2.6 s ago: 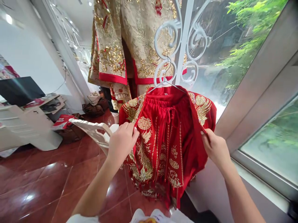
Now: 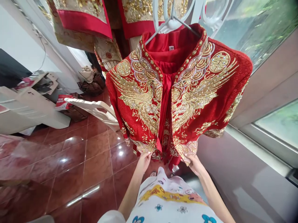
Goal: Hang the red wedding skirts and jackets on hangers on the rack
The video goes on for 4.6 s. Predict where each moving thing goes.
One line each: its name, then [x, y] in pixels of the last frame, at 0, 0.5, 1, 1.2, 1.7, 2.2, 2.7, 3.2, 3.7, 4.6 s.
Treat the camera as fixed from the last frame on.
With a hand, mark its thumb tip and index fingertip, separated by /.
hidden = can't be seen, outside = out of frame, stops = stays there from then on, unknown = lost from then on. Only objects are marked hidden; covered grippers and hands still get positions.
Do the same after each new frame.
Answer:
red jacket with gold embroidery: [169, 102] [166, 101] [165, 102] [166, 101] [166, 102] [165, 103] [166, 101] [167, 103] [167, 107] [159, 111]
left hand: [150, 153]/[148, 153] [149, 154]/[148, 153] [169, 156]/[170, 159] [170, 158]/[171, 160] [169, 158]/[166, 157] [168, 159]/[166, 155] [167, 156]/[163, 151] [165, 154]/[161, 149] [163, 149]/[158, 144] [122, 128]/[125, 131]
right hand: [184, 154]/[184, 150] [178, 158]/[181, 151] [173, 158]/[176, 152] [174, 159]/[176, 154] [174, 160]/[176, 154] [173, 159]/[175, 153] [170, 159]/[170, 167] [167, 156]/[169, 159] [162, 134]/[163, 139] [162, 63]/[164, 63]

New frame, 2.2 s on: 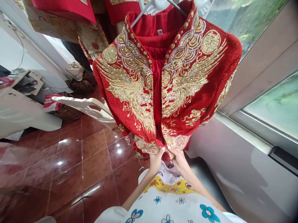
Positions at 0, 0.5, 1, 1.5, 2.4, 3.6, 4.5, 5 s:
red jacket with gold embroidery: [158, 94] [159, 93] [161, 96] [163, 100] [164, 100] [161, 100] [164, 103] [159, 106]
left hand: [164, 149]/[162, 145] [163, 146]/[159, 142] [161, 145]/[157, 140] [159, 141]/[155, 136] [115, 121]/[119, 124] [70, 80]/[69, 85] [113, 76]/[112, 49] [85, 67]/[99, 74]
right hand: [168, 147]/[170, 143] [166, 149]/[167, 156] [163, 146]/[165, 149] [157, 125]/[158, 130] [148, 43]/[152, 44] [142, 2]/[140, 7] [142, 37]/[160, 61] [211, 27]/[208, 21]

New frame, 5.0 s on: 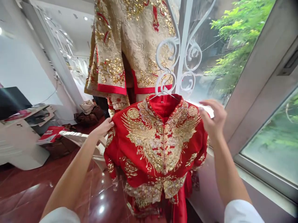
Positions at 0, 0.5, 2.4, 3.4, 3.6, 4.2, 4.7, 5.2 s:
red jacket with gold embroidery: [163, 146] [165, 141] [200, 149] stops
black smartphone with lines on its screen: outside outside outside [296, 213] [294, 213] outside outside outside
left hand: [116, 121]/[120, 121] [128, 116]/[126, 114] unknown
right hand: [196, 110]/[193, 105] [215, 105]/[201, 114] outside outside outside outside outside outside

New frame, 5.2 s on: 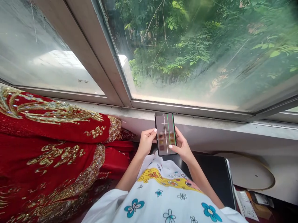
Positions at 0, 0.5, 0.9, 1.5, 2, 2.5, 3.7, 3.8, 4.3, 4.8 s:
black smartphone with lines on its screen: [166, 134] [162, 135] [161, 136] [169, 139] [170, 142] [180, 147] [192, 157] [192, 157] [192, 155] [193, 155]
left hand: [158, 130]/[161, 135] [154, 132]/[159, 134] [153, 132]/[159, 133] [161, 135]/[164, 138] [162, 136]/[166, 140] [172, 139]/[175, 144] [186, 149]/[186, 152] [185, 148]/[186, 152] [184, 146]/[185, 151] [185, 145]/[188, 149]
right hand: [169, 145]/[171, 124] [164, 145]/[167, 125] [166, 148]/[167, 125] [172, 148]/[175, 126] [173, 153]/[175, 129] [183, 154]/[186, 133] [191, 152]/[191, 146] [193, 153]/[191, 146] [200, 153]/[194, 142] [201, 152]/[194, 143]

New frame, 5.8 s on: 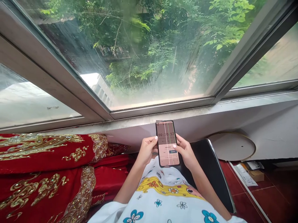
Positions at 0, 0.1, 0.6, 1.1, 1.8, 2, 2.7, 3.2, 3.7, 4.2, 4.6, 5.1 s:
left hand: [159, 137]/[164, 140] [159, 137]/[163, 140] [157, 137]/[161, 141] [156, 138]/[161, 141] [158, 139]/[163, 141] [158, 139]/[163, 141] [156, 139]/[160, 142] [160, 140]/[164, 142] [161, 140]/[165, 142] [162, 140]/[167, 143] [159, 141]/[164, 144] [156, 143]/[161, 143]

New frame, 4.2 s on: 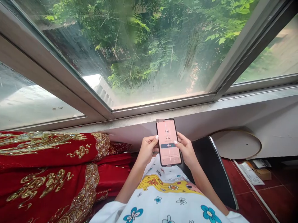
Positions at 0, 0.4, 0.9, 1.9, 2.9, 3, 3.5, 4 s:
black smartphone with lines on its screen: [169, 142] [166, 142] [163, 144] [166, 149] [164, 148] stops
left hand: [161, 137]/[166, 139] [158, 137]/[163, 140] [155, 139]/[160, 140] [158, 143]/[164, 144] [155, 141]/[159, 146] [155, 141]/[159, 147] [156, 141]/[160, 146] [156, 141]/[160, 145]
right hand: [173, 140]/[170, 131] [169, 143]/[168, 130] [168, 141]/[166, 133] [176, 134]/[177, 145] [171, 146]/[166, 134] stops

